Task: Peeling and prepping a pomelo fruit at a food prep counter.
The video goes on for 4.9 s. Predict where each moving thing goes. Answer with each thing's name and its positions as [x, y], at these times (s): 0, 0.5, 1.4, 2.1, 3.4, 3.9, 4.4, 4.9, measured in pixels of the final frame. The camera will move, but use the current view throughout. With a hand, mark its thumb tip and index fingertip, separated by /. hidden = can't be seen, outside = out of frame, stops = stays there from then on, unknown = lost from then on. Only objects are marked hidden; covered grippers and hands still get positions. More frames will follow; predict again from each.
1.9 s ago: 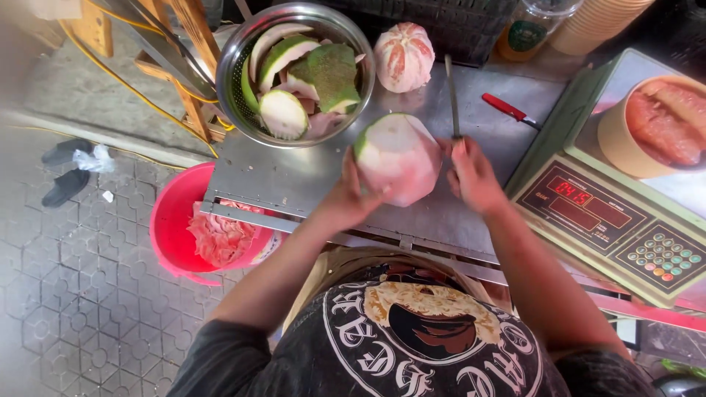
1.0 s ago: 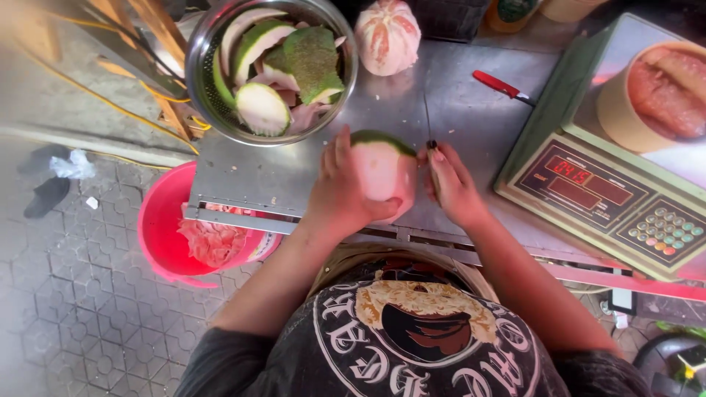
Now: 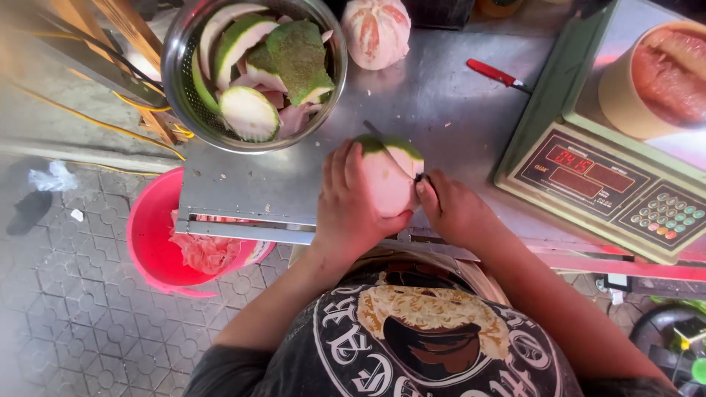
wooden-handled knife: [406, 168] [428, 189] [453, 196] [420, 188] [419, 208] [403, 190] [407, 178] [418, 192]
left hand: [408, 204]/[358, 144] [406, 207]/[356, 144] [379, 208]/[388, 125] [409, 205]/[364, 135] [381, 196]/[356, 121] [404, 212]/[361, 140] [405, 210]/[366, 148] [399, 217]/[364, 149]
right hand: [424, 187]/[429, 184] [434, 185]/[439, 212] [460, 202]/[450, 220] [429, 209]/[442, 202] [430, 210]/[427, 237] [420, 212]/[435, 205] [415, 186]/[418, 190] [421, 187]/[422, 218]

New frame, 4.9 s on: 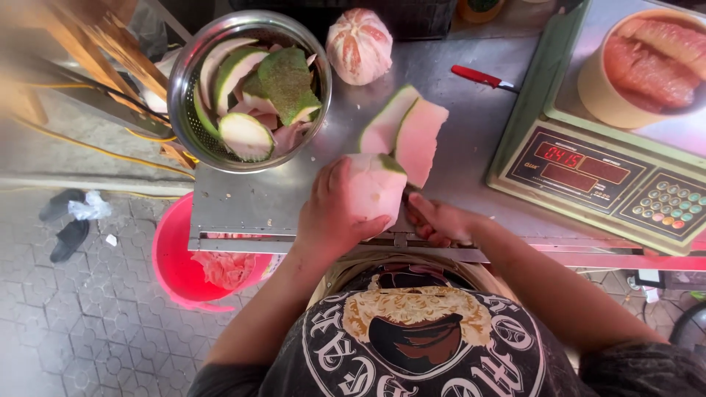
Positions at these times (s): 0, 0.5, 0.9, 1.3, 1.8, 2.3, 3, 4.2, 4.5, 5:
large pomelo: [370, 193] [361, 193] [343, 184] [356, 194] [356, 194] [356, 194] [356, 194] [383, 151] [379, 151] [381, 144]
wooden-handled knife: [409, 196] [396, 209] [398, 207] [478, 140] [470, 84] [445, 92] [414, 103] [444, 159] [441, 169] [424, 149]
green pomelo rind slice: [386, 121] [386, 121] [386, 121] [386, 121] [401, 71] [204, 72] [210, 102] stops
green pomelo rind slice: [419, 140] [419, 140] [419, 140] [419, 140] [431, 113] [231, 74] [263, 90] stops
pink-sided pomelo rind slice: hidden [402, 154] [402, 154] [402, 154] [407, 130] hidden hidden hidden hidden hidden
left hand: [386, 221]/[346, 159] [373, 216]/[332, 159] [351, 207]/[307, 154] [379, 156]/[349, 126] [418, 124]/[386, 65] [232, 79]/[221, 98] [332, 174]/[320, 176] [408, 173]/[364, 103] [415, 179]/[362, 88] [406, 169]/[368, 111]
right hand: [411, 192]/[416, 221] [402, 206]/[412, 237] [409, 211]/[415, 240] [451, 171]/[468, 165] [422, 124]/[436, 112] [287, 73]/[264, 64] [411, 134]/[408, 125] [455, 182]/[451, 173] [441, 186]/[447, 171] [433, 173]/[446, 160]

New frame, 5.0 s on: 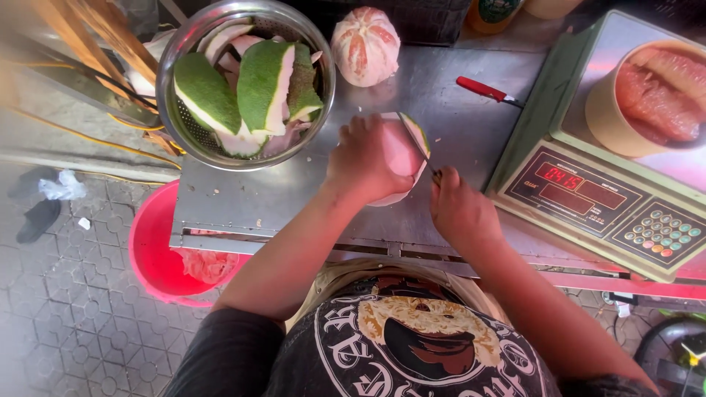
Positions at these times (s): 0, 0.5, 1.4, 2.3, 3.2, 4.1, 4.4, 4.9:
large pomelo: [392, 158] [400, 151] [379, 178] [366, 206] [388, 180] [402, 171] [395, 170] [391, 171]
wooden-handled knife: [426, 161] [419, 143] [418, 141] [427, 158] [422, 209] [416, 177] [424, 184] [428, 148]
pomelo end-cap slice: hidden [417, 129] [426, 133] [226, 40] stops
curved pink pith strip: hidden hidden hidden hidden hidden hidden [449, 165] [410, 110]
left hand: [408, 181]/[373, 119] [411, 175]/[377, 117] [380, 213]/[341, 151] [381, 230]/[353, 154] [398, 213]/[375, 132] [407, 199]/[378, 134] [399, 206]/[373, 136] [385, 215]/[341, 160]
right hand: [433, 186]/[447, 173] [428, 162]/[438, 161] [415, 165]/[430, 136] [414, 188]/[421, 180] [437, 226]/[438, 209] [425, 172]/[423, 178] [435, 184]/[415, 205] [440, 152]/[419, 155]

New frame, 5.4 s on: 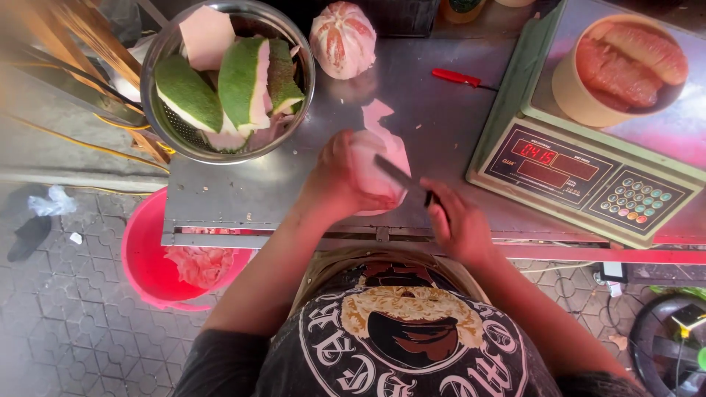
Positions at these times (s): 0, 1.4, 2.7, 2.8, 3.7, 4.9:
wooden-handled knife: [408, 182] [428, 170] [408, 175] [392, 153] [420, 171] [448, 175]
curved pink pith strip: [377, 115] [377, 115] [377, 115] [377, 115] [377, 115] [186, 19]
small pink pith piece: hidden hidden hidden hidden [405, 107] [199, 10]
left hand: [391, 204]/[366, 137] [386, 206]/[340, 141] [385, 204]/[347, 141] [384, 201]/[345, 142] [382, 222]/[342, 148] [213, 34]/outside
right hand: [436, 202]/[433, 177] [434, 181]/[414, 209] [416, 192]/[424, 184] [403, 179]/[412, 173] [429, 178]/[418, 207] [471, 177]/[444, 193]

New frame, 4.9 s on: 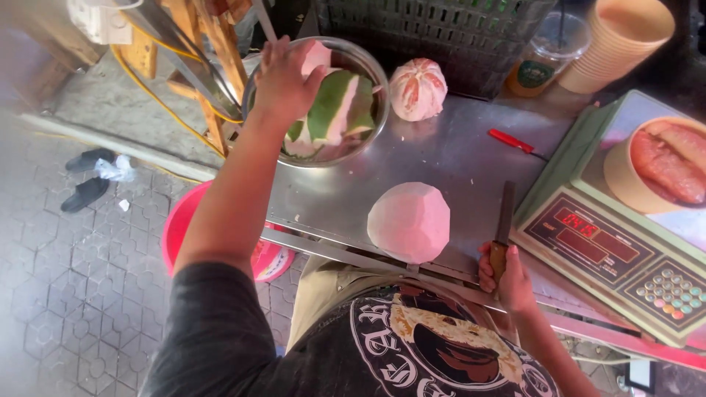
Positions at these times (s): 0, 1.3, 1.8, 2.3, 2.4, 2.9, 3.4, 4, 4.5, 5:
large pomelo: [408, 222] [420, 204] [423, 213] [424, 197] [426, 198] [425, 206] [417, 202] [432, 195] [426, 190] [433, 202]
wooden-handled knife: [502, 232] [487, 180] [462, 149] stops
small red-handled knife: [516, 143] [516, 143] [522, 151] [509, 172] [505, 175] [448, 211] [440, 218] [472, 208] [461, 213] [498, 237]
curved pink pith strip: [309, 57] [312, 101] stops
left hand: [319, 72]/[306, 40] [424, 244]/[387, 175] [418, 261]/[421, 185] [433, 222]/[402, 158] [432, 229]/[402, 160] [427, 245]/[412, 165] [421, 230]/[402, 161] [428, 174]/[421, 172] [431, 216]/[404, 149] [430, 236]/[421, 168]
right hand: [512, 244]/[482, 252] [483, 195]/[483, 185] [504, 152]/[521, 133] [507, 188]/[514, 167] [509, 190]/[517, 168] [469, 241]/[456, 207] [458, 244]/[444, 214] [475, 232]/[479, 203] [462, 237]/[463, 210] [494, 256]/[499, 228]

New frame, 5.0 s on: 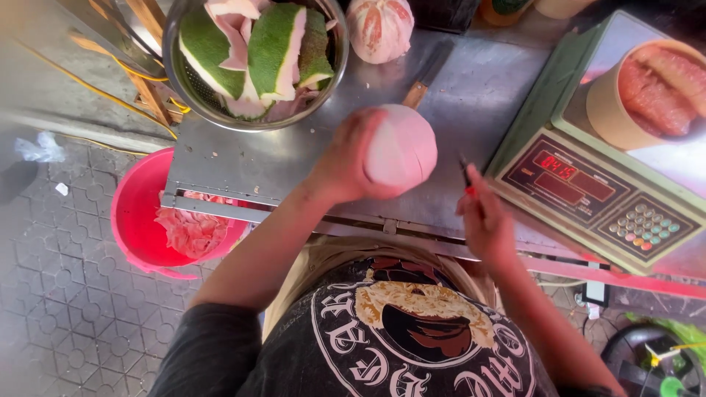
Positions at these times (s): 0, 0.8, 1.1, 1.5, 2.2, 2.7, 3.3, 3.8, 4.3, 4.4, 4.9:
large pomelo: [397, 149] [411, 172] [381, 143] [371, 132] [388, 177] [386, 172] [385, 151] [395, 156] [406, 182] [408, 183] [379, 152]
small red-handled knife: [468, 182] [438, 179] [422, 166] [410, 160] [448, 186] [404, 179] [423, 176] [466, 196] [423, 193] [424, 196] [413, 178]
left hand: [397, 188]/[380, 111] [419, 205]/[394, 133] [382, 143]/[365, 111] [376, 132]/[329, 92] [370, 230]/[389, 166] [395, 207]/[362, 136] [371, 138]/[376, 131] [387, 176]/[378, 107] [405, 236]/[399, 137] [411, 238]/[391, 142] [380, 172]/[345, 114]
right hand: [464, 200]/[468, 170] [453, 208]/[444, 177] [433, 197]/[429, 167] [412, 190]/[413, 162] [456, 203]/[449, 175] [428, 207]/[409, 179] [430, 202]/[426, 174] [466, 218]/[466, 194] [446, 225]/[430, 192] [444, 227]/[431, 195] [427, 209]/[420, 181]

